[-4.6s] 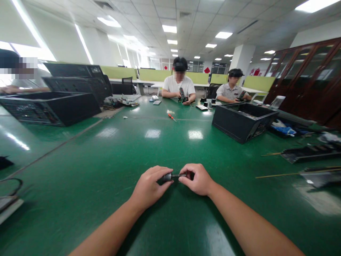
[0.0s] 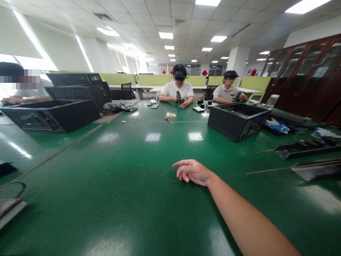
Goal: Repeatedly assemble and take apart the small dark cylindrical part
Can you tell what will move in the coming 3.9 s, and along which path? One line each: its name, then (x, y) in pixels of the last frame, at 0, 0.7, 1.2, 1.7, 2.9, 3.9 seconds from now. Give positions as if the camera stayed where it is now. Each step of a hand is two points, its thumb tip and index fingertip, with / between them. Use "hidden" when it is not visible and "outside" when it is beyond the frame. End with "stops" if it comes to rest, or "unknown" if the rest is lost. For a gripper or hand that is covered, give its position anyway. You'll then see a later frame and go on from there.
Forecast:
small dark cylindrical part with shaft: hidden hidden (160, 170) (167, 177) (165, 177) (163, 175)
right hand: (180, 170)/(173, 167) (180, 170)/(173, 167) (174, 179)/(174, 168) (172, 185)/(170, 176) (172, 180)/(173, 179) (174, 178)/(175, 177)

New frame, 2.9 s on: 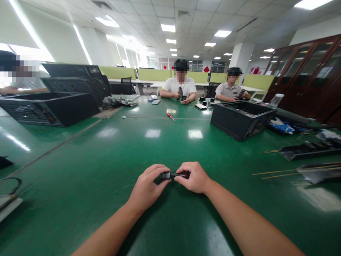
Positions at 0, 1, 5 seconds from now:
right hand: (175, 179)/(176, 178) (177, 177)/(178, 176) (183, 167)/(175, 170)

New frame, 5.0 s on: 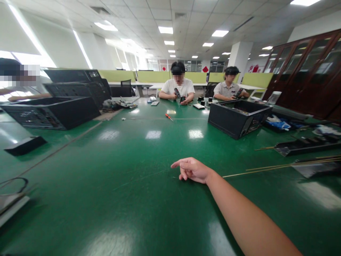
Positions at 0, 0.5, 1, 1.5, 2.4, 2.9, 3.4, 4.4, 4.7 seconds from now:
small dark cylindrical part with shaft: hidden hidden (110, 163) (161, 170) stops
right hand: (178, 165)/(171, 168) (178, 165)/(171, 168) (176, 167)/(171, 167) (169, 182)/(168, 162) (169, 180)/(167, 172) (169, 176)/(169, 173) (171, 175)/(170, 174) (172, 173)/(171, 172) (173, 173)/(172, 171)

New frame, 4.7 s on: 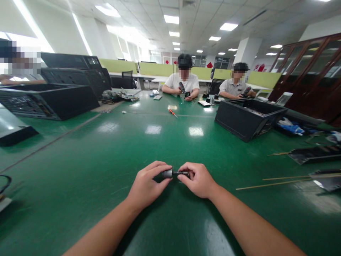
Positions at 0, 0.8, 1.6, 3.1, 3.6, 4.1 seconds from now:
small dark cylindrical part with shaft: (169, 174) (168, 171) (166, 170) (129, 161) (88, 195) outside
left hand: (169, 176)/(173, 169) (168, 173)/(170, 167) (166, 171)/(169, 165) (142, 164)/(134, 158) unknown
right hand: (180, 177)/(179, 175) (179, 174)/(180, 173) (181, 172)/(181, 170) (191, 155)/(194, 170) (186, 162)/(191, 170) (185, 167)/(181, 172)

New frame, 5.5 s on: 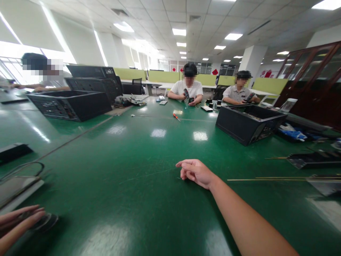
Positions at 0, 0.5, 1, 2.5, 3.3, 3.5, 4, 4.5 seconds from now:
right hand: (181, 165)/(177, 167) (181, 166)/(176, 168) (178, 171)/(176, 164) (176, 176)/(176, 175) (177, 174)/(178, 177) (177, 174)/(178, 177) (178, 175)/(178, 173) (180, 174)/(181, 171)

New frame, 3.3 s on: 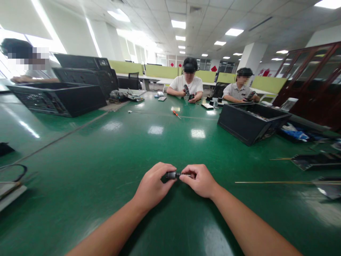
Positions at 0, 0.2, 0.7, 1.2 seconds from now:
right hand: (180, 177)/(181, 179) (181, 177)/(181, 179) (181, 178)/(182, 176) (183, 176)/(184, 173)

